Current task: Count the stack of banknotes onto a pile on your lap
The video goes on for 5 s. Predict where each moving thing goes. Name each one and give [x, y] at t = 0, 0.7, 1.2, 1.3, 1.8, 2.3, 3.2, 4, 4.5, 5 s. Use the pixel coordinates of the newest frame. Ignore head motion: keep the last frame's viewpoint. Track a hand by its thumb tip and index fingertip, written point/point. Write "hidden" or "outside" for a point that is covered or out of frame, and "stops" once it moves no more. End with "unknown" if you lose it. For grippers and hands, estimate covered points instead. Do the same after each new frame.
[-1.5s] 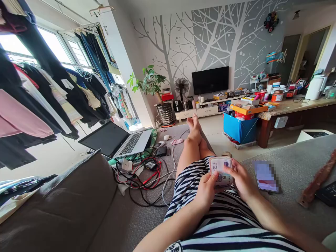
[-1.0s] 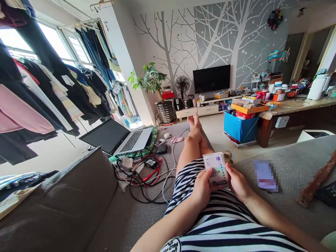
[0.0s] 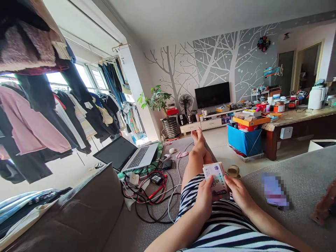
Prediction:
stack of purple 5-yuan banknotes: [216, 178] [217, 179] [211, 177] [212, 179] [215, 183] [215, 184] [217, 191] stops
left hand: [213, 174]/[217, 176] [215, 178]/[219, 178] [207, 177]/[211, 177] [211, 181]/[213, 179] [211, 182]/[217, 182] [210, 183]/[215, 183] [215, 187]/[217, 184] [212, 183]/[216, 183] [213, 184]/[216, 184] [214, 184]/[219, 184]
right hand: [224, 175]/[216, 181] [219, 168]/[215, 171] [224, 168]/[226, 176] [226, 172]/[229, 182] [220, 178]/[227, 188] [222, 180]/[225, 188] [221, 179]/[228, 189] [222, 181]/[226, 189] [225, 181]/[228, 194] [220, 180]/[227, 190]

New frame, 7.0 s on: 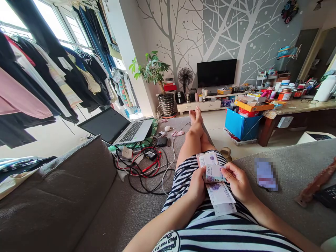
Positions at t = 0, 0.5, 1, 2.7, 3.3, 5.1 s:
left hand: [208, 167]/[213, 166] [210, 168]/[213, 166] [210, 167]/[212, 167] [213, 166]/[216, 168] [214, 171]/[214, 168] [209, 167]/[212, 169]
right hand: [221, 168]/[225, 178] [221, 166]/[225, 177] [218, 166]/[226, 175] [214, 177]/[218, 166] [217, 164]/[225, 175] [225, 168]/[223, 182]

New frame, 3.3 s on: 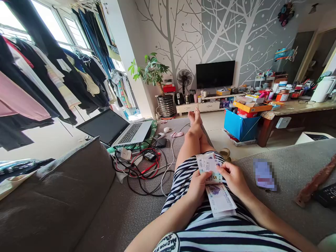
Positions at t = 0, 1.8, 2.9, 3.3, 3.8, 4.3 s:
left hand: [213, 172]/[213, 169] [208, 168]/[211, 170] stops
right hand: [216, 165]/[224, 176] [223, 169]/[222, 183] [221, 165]/[223, 174] [221, 166]/[223, 176] [221, 166]/[224, 177] [224, 165]/[222, 178]

